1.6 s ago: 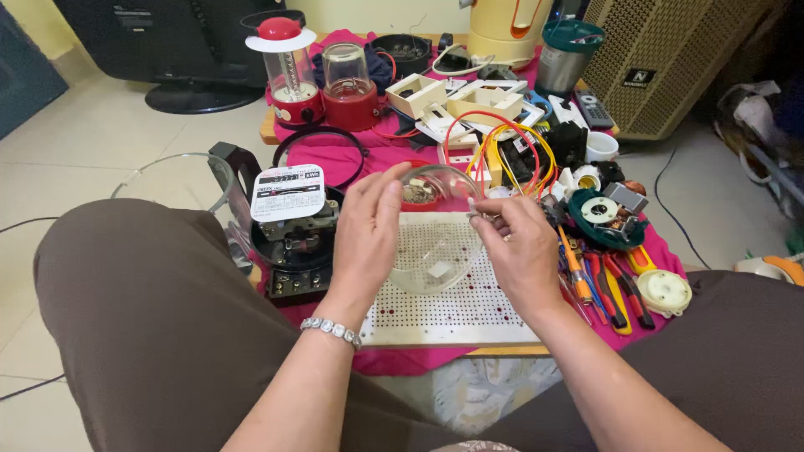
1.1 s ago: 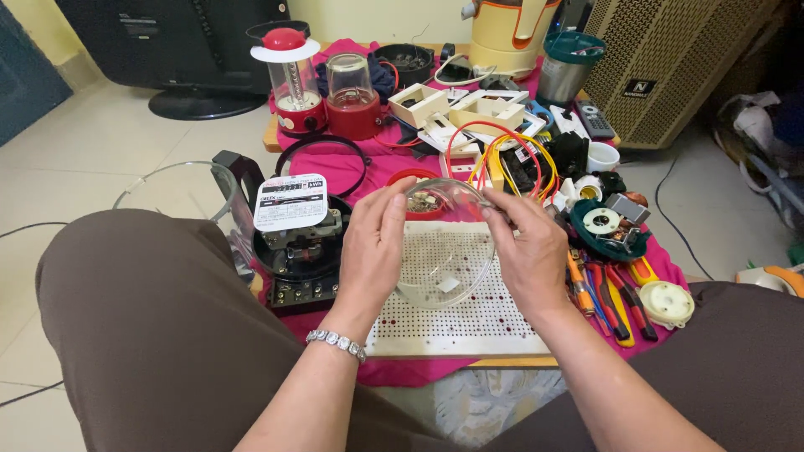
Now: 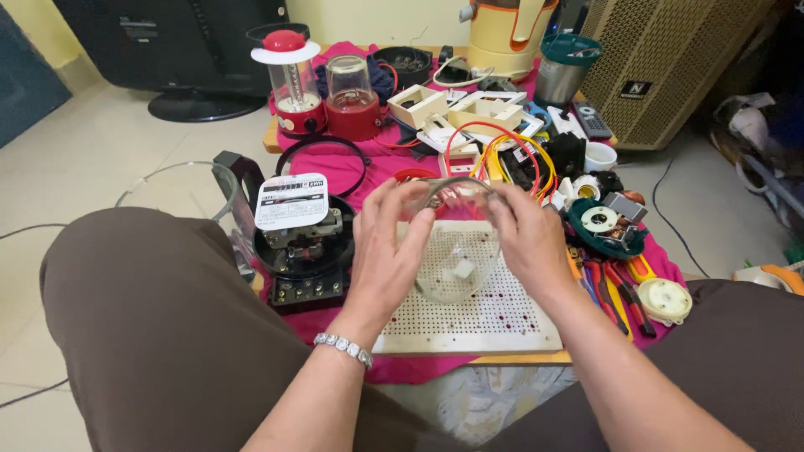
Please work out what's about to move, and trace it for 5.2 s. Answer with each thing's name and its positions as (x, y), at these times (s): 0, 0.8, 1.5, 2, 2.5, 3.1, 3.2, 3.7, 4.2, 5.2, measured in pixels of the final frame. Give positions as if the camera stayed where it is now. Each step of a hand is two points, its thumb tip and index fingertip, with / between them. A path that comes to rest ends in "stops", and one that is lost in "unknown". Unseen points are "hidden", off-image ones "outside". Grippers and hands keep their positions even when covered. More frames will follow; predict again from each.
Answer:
clear glass meter cover: (455, 241) (440, 275) (453, 279) (442, 269) (446, 273) (430, 259) (434, 262) (439, 271) stops
left hand: (431, 216)/(427, 187) (393, 233)/(383, 195) (402, 239)/(405, 217) (392, 248)/(390, 223) (397, 250)/(402, 229) (379, 247)/(378, 216) (395, 236)/(384, 217) (394, 252)/(398, 229) (402, 237)/(376, 220) (395, 240)/(384, 223)
right hand: (493, 202)/(484, 190) (410, 220)/(400, 215) (467, 231)/(464, 224) (436, 214)/(435, 210) (424, 220)/(417, 215) (467, 221)/(467, 221) (467, 219)/(468, 220) (398, 228)/(389, 218) (459, 214)/(453, 209) (453, 216)/(448, 213)

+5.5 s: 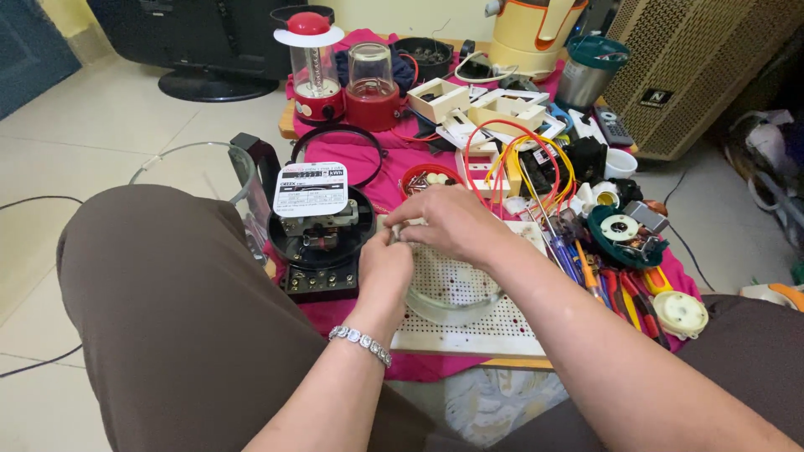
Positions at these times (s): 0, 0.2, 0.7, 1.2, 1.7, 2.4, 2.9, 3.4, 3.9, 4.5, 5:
clear glass meter cover: (451, 269) (450, 268) (460, 264) (450, 265) (456, 273) (456, 269) (449, 223) (452, 224) (456, 225) (454, 240) (419, 225)
small grey wiping wad: hidden hidden hidden hidden hidden (513, 236) (546, 233) (517, 217) (474, 193) hidden hidden
left hand: (405, 249)/(407, 228) (402, 243)/(405, 223) (417, 224)/(394, 214) (397, 254)/(379, 215) (410, 250)/(405, 227) (406, 244)/(412, 217) (432, 239)/(417, 226) (441, 254)/(431, 229) (444, 246)/(433, 228) (455, 257)/(450, 236) (437, 231)/(427, 218)
right hand: (408, 235)/(393, 226) (415, 221)/(401, 215) (459, 213)/(450, 202) (438, 215)/(430, 204) (425, 223)/(419, 209) (515, 227)/(512, 229) (555, 219)/(561, 212) (460, 252)/(453, 238) (476, 235)/(465, 205) (491, 184)/(468, 183) (490, 237)/(478, 230)

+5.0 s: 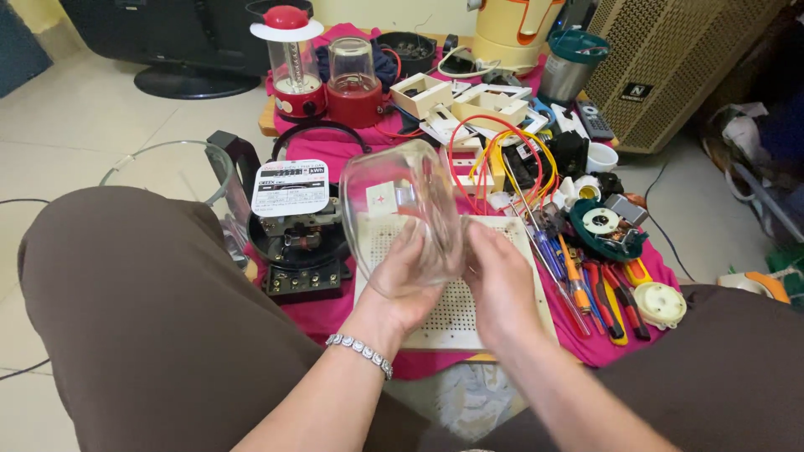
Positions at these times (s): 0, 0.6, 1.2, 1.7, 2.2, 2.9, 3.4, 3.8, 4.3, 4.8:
clear glass meter cover: (403, 217) (413, 220) (396, 218) (396, 222) (375, 211) (383, 214) (338, 174) (274, 161) (265, 170) (379, 162)
black retaining ring: (319, 156) (319, 156) (319, 156) (319, 156) (319, 156) (356, 98) (461, 141) (457, 163) (441, 164) (408, 224)
left hand: (422, 222)/(413, 210) (428, 234)/(422, 221) (415, 230)/(404, 219) (412, 220)/(408, 216) (396, 224)/(403, 228) (402, 215)/(403, 224) (348, 223)/(335, 222) (289, 194)/(247, 215) (295, 174)/(283, 204) (349, 204)/(345, 194)
right hand: (475, 228)/(463, 221) (460, 152)/(459, 141) (440, 165)/(439, 160) (373, 174)/(369, 179) (343, 139)/(359, 164) (379, 169)/(378, 140) (474, 183)/(474, 187) (478, 207)/(478, 209) (465, 209)/(464, 212) (457, 257)/(457, 276)

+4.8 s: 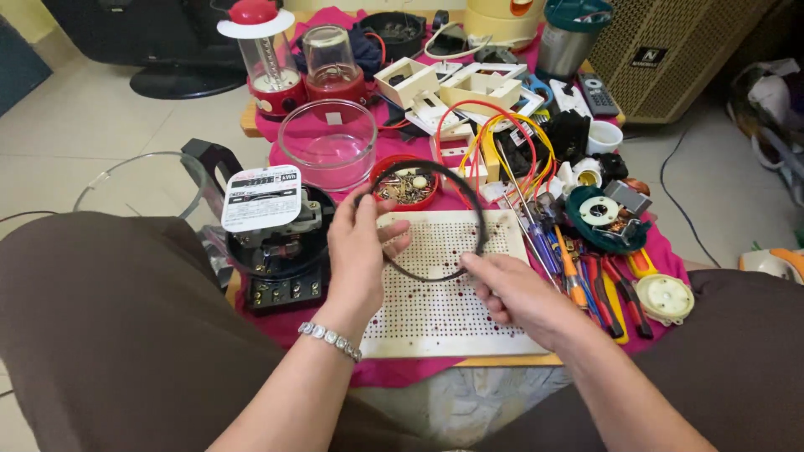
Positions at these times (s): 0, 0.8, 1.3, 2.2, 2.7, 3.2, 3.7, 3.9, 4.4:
black retaining ring: (423, 221) (492, 245) (495, 244) (501, 243) (492, 230) (483, 224) (482, 221) (489, 232) (493, 230)
small grey wiping wad: hidden (498, 270) (495, 293) (505, 282) (497, 274) (489, 267) (481, 259) (462, 277) hidden
left hand: (365, 198)/(364, 188) (454, 215)/(465, 200) (462, 213)/(471, 195) (470, 217)/(478, 199) (465, 224)/(477, 204) (452, 216)/(455, 202) (444, 212)/(448, 200) (450, 214)/(451, 204) (452, 212)/(457, 204)
right hand: (469, 258)/(470, 277) (502, 273)/(493, 263) (508, 287)/(497, 276) (509, 292)/(501, 275) (508, 255)/(507, 245) (499, 247)/(502, 242) (487, 261)/(485, 256) (471, 274)/(465, 273) (455, 267)/(452, 266)

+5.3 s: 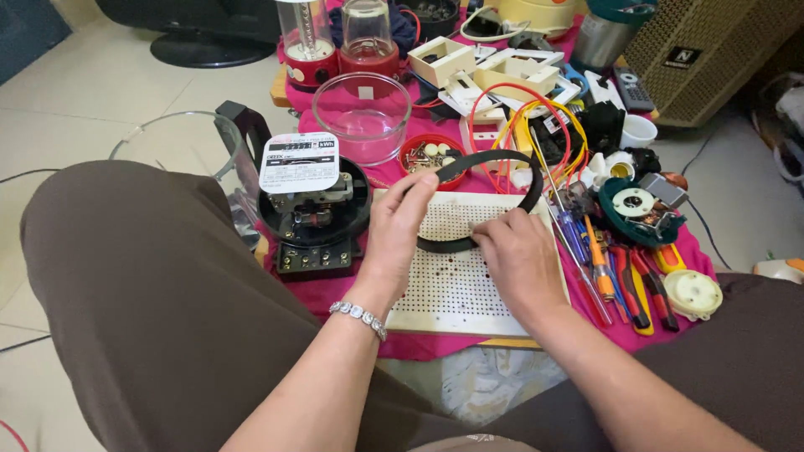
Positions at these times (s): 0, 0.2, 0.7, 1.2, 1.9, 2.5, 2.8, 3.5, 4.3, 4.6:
black retaining ring: (476, 201) (478, 205) (476, 206) (471, 203) (466, 204) (477, 194) (477, 192) (463, 193) (484, 193) (489, 182)
left hand: (431, 181)/(435, 172) (439, 189)/(443, 178) (434, 190)/(441, 178) (431, 188)/(440, 180) (465, 192)/(465, 171) (455, 194)/(465, 182) (456, 196)/(466, 186) (435, 182)/(445, 176) (465, 189)/(481, 176) (467, 191)/(479, 177)
right hand: (477, 238)/(476, 232) (447, 253)/(444, 250) (464, 253)/(463, 248) (468, 241)/(462, 239) (447, 249)/(439, 246) (454, 237)/(448, 241) (442, 245)/(438, 246) (431, 254)/(427, 250) (434, 248)/(433, 251) (447, 242)/(448, 241)

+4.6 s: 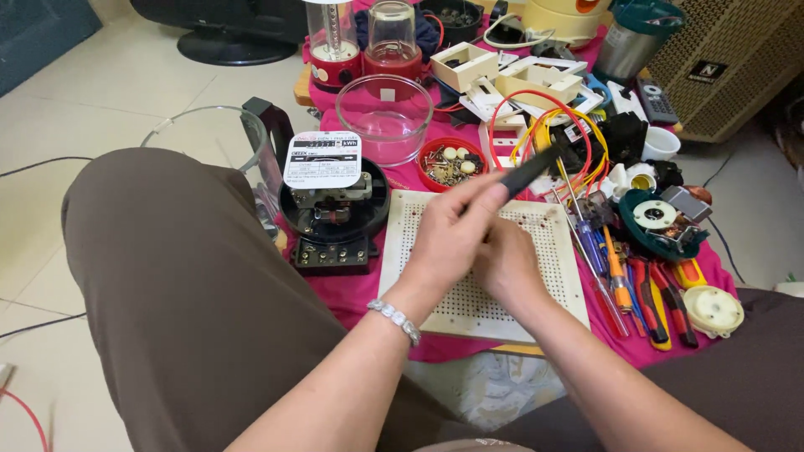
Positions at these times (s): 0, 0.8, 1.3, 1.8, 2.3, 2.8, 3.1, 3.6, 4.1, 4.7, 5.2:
black retaining ring: (518, 185) (514, 191) (514, 201) (516, 201) (517, 202) (511, 192) (506, 189) (509, 191) (514, 193) (512, 196) (502, 190)
left hand: (497, 192)/(509, 179) (472, 176)/(482, 174) (511, 180)/(513, 151) (487, 190)/(494, 168) (491, 191)/(499, 170) (484, 188)/(492, 167) (474, 185)/(482, 164) (483, 193)/(490, 168) (489, 197)/(498, 170) (488, 198)/(498, 172) (473, 191)/(484, 168)

